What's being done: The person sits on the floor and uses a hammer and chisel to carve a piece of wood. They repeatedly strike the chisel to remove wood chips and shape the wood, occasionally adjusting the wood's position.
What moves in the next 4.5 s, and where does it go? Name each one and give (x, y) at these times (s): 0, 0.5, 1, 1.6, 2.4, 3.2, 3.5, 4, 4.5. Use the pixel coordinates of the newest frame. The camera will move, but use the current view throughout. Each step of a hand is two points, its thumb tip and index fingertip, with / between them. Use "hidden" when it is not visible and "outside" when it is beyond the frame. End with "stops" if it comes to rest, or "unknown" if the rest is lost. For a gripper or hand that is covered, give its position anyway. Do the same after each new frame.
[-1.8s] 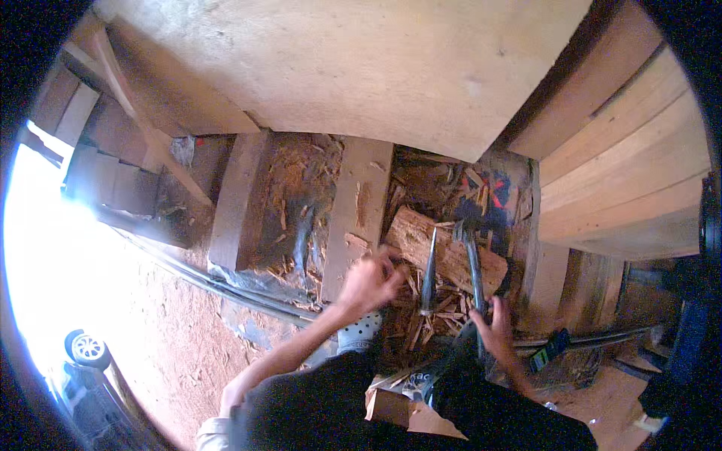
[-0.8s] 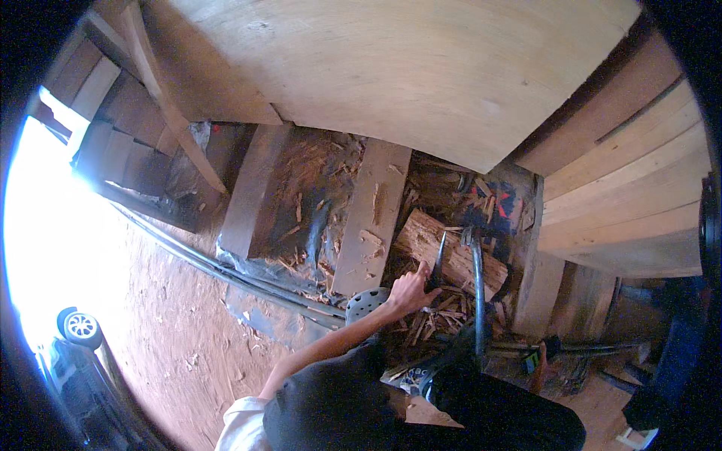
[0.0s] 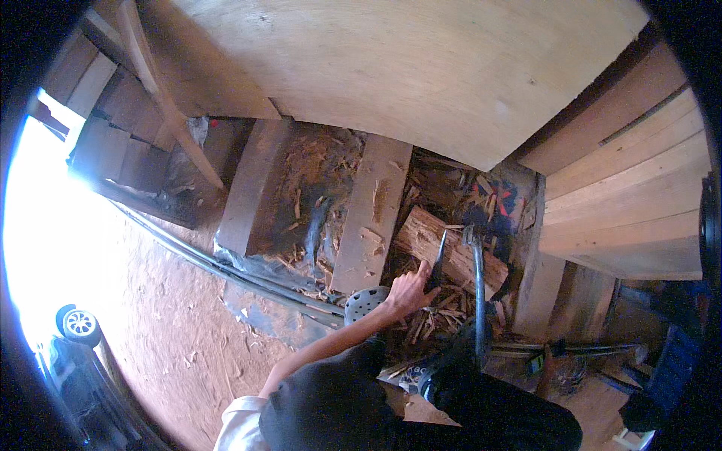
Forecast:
chisel with wooden handle: (437, 273) (435, 273) (433, 272) (407, 274) (422, 286) (445, 253) (460, 249) (466, 254) (475, 254)
claw hammer with metal handle: (478, 276) (478, 276) (476, 272) (481, 266) (480, 267) (492, 267) (539, 278) (547, 299) (624, 308)
left hand: (440, 290)/(425, 268) (437, 290)/(425, 269) (438, 288)/(428, 263) (399, 272)/(416, 269) (428, 273)/(447, 275) (462, 263)/(457, 254) (476, 262)/(470, 252) (482, 265)/(477, 261) (483, 264)/(477, 260)
right hand: (547, 351)/(555, 357) (552, 351)/(560, 357) (470, 306)/(490, 288) (477, 293)/(497, 276) (476, 283)/(486, 269) (487, 276)/(487, 279) (528, 307)/(524, 309) (543, 336)/(538, 339) (582, 339)/(570, 346)

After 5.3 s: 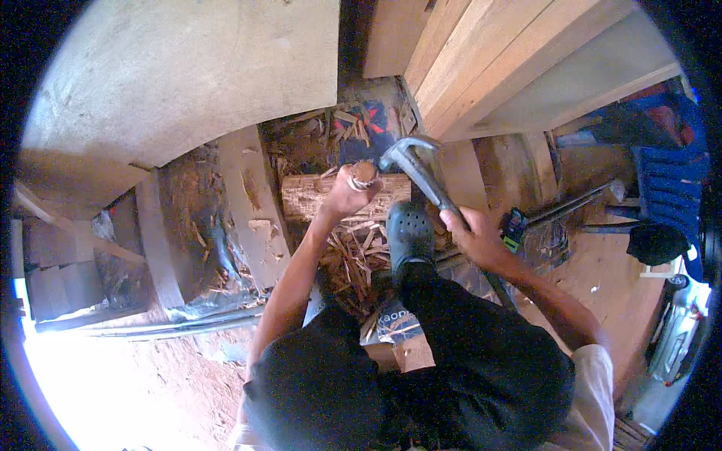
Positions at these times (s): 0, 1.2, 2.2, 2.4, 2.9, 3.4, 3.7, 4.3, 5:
chisel with wooden handle: (363, 176) (297, 203) (279, 223) (275, 219) (276, 221) (276, 221) (279, 206) (320, 181) (323, 189)
claw hammer with metal handle: (429, 186) (412, 173) (412, 173) (412, 173) (412, 173) (412, 173) (412, 173) (406, 172) (421, 166)
left hand: (378, 182)/(373, 179) (313, 203)/(311, 209) (294, 217)/(291, 218) (295, 219)/(291, 217) (295, 219)/(293, 220) (294, 217)/(292, 218) (300, 202)/(297, 206) (346, 176)/(340, 180) (342, 185)/(339, 182)
right hand: (442, 214)/(447, 221) (500, 228)/(521, 231) (500, 227)/(521, 235) (503, 226)/(525, 234) (501, 226)/(519, 235) (502, 224)/(523, 232) (510, 221)/(535, 228) (402, 183)/(404, 159) (434, 185)/(440, 189)

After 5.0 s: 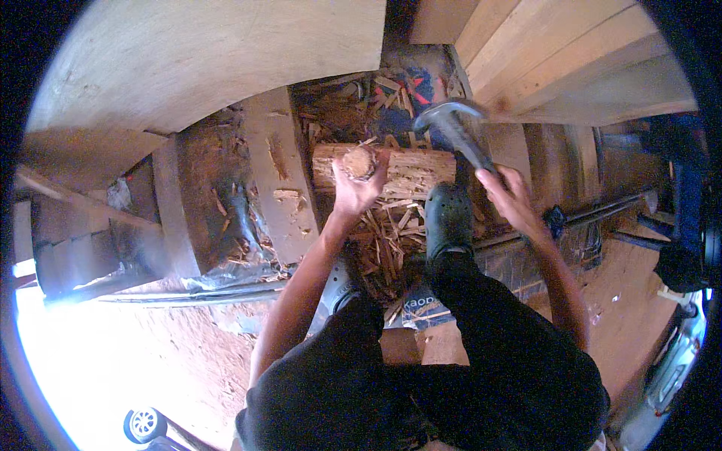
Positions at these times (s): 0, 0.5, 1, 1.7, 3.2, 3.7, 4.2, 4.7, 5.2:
chisel with wooden handle: (360, 165) (393, 163) (395, 160) (399, 156) (393, 131) (376, 141) (330, 163) (319, 170) (342, 156)
claw hammer with metal handle: (470, 150) (459, 172) (467, 177) (481, 171) (447, 189) (454, 191) stops
left hand: (381, 162)/(378, 158) (390, 154)/(395, 148) (414, 164)/(406, 159) (417, 167)/(411, 154) (412, 120)/(408, 118) (395, 122)/(391, 123) (340, 141)/(326, 142) (334, 150)/(333, 157) (365, 148)/(360, 155)
right hand: (483, 173)/(488, 178) (482, 203)/(488, 200) (494, 199)/(500, 206) (492, 203)/(500, 212) (448, 211)/(454, 210) (454, 216)/(457, 227) (453, 214)/(454, 226) (449, 212)/(452, 214) (452, 210)/(456, 220)

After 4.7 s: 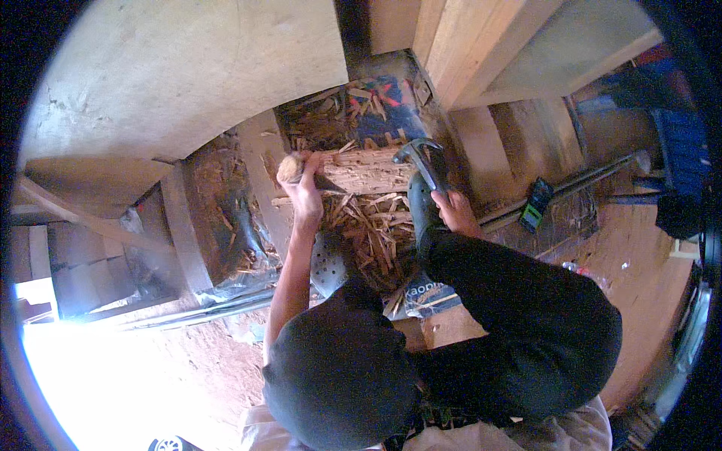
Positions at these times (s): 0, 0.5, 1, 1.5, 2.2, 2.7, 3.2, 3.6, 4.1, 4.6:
chisel with wooden handle: (305, 173) (323, 159) (323, 163) (322, 159) (329, 161) (327, 165) (347, 161) (358, 163) (361, 162) (365, 161)
claw hammer with metal handle: (431, 176) (434, 177) (435, 175) (430, 181) (432, 174) (429, 176) (453, 143) (394, 159) (530, 118) (632, 105)
left hand: (315, 154)/(315, 160) (342, 150)/(339, 157) (346, 157)/(340, 161) (344, 159)/(339, 163) (352, 160)/(342, 165) (349, 163)/(342, 165) (368, 166)/(361, 164) (377, 166)/(372, 160) (374, 168)/(367, 171) (374, 170)/(367, 171)
right hand: (432, 198)/(436, 202) (434, 196)/(442, 206) (439, 194)/(444, 206) (431, 201)/(435, 209) (429, 185)/(431, 186) (424, 186)/(434, 200) (451, 168)/(459, 171) (419, 171)/(428, 163) (464, 138)/(467, 144) (635, 111)/(583, 103)

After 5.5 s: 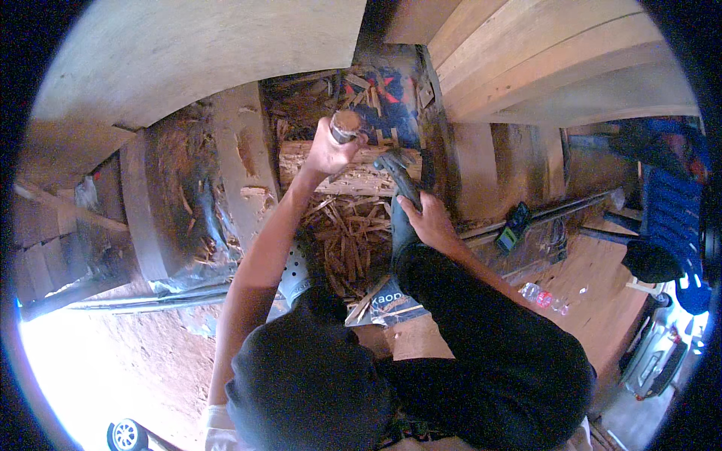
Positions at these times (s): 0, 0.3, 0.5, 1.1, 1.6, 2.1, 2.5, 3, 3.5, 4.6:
chisel with wooden handle: (344, 132) (336, 125) (334, 126) (304, 129) (305, 150) (312, 159) (311, 171) (348, 186) (352, 178) (306, 156)
claw hammer with metal handle: (406, 187) (408, 189) (409, 190) (408, 187) (408, 183) (408, 184) (409, 184) (430, 188) (429, 195) (409, 186)
left hand: (361, 139)/(355, 140) (353, 111)/(340, 116) (349, 111)/(336, 114) (306, 105)/(302, 105) (322, 150)/(302, 139) (331, 160)/(312, 146) (334, 166)/(325, 167) (372, 199)/(351, 162) (372, 188)/(360, 163) (307, 130)/(290, 132)
right hand: (402, 201)/(414, 203) (403, 202)/(412, 202) (404, 203)/(412, 202) (405, 199)/(411, 201) (406, 197)/(410, 200) (406, 197)/(412, 200) (407, 196)/(412, 200) (425, 212)/(427, 203) (432, 217)/(434, 206) (407, 201)/(413, 205)

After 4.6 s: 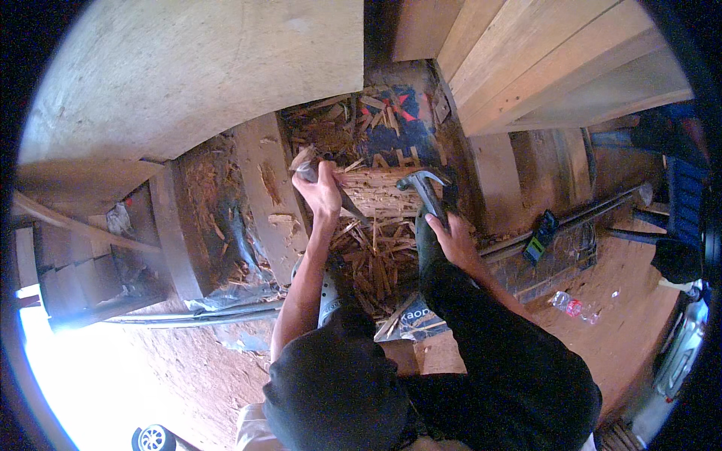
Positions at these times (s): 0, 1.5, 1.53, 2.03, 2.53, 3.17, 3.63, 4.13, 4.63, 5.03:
chisel with wooden handle: (327, 184) (294, 237) (295, 234) (298, 238) (296, 244) (307, 208) (328, 196) (344, 201) (334, 194) (307, 199)
claw hammer with metal handle: (432, 204) (406, 226) (406, 221) (402, 235) (401, 235) (403, 226) (417, 215) (438, 216) stops
left hand: (326, 159)/(310, 161) (265, 222)/(270, 213) (268, 221)/(273, 211) (278, 222)/(277, 223) (273, 229)/(272, 230) (301, 191)/(301, 196) (321, 190)/(341, 175) (360, 184)/(350, 180) (349, 181)/(330, 181) (314, 180)/(299, 184)
right hand: (431, 219)/(438, 222) (404, 245)/(417, 241) (404, 240)/(417, 236) (404, 252)/(412, 247) (405, 251)/(417, 238) (407, 243)/(422, 240) (421, 231)/(422, 238) (435, 232)/(442, 240) (436, 232)/(443, 242) (438, 226)/(441, 240)

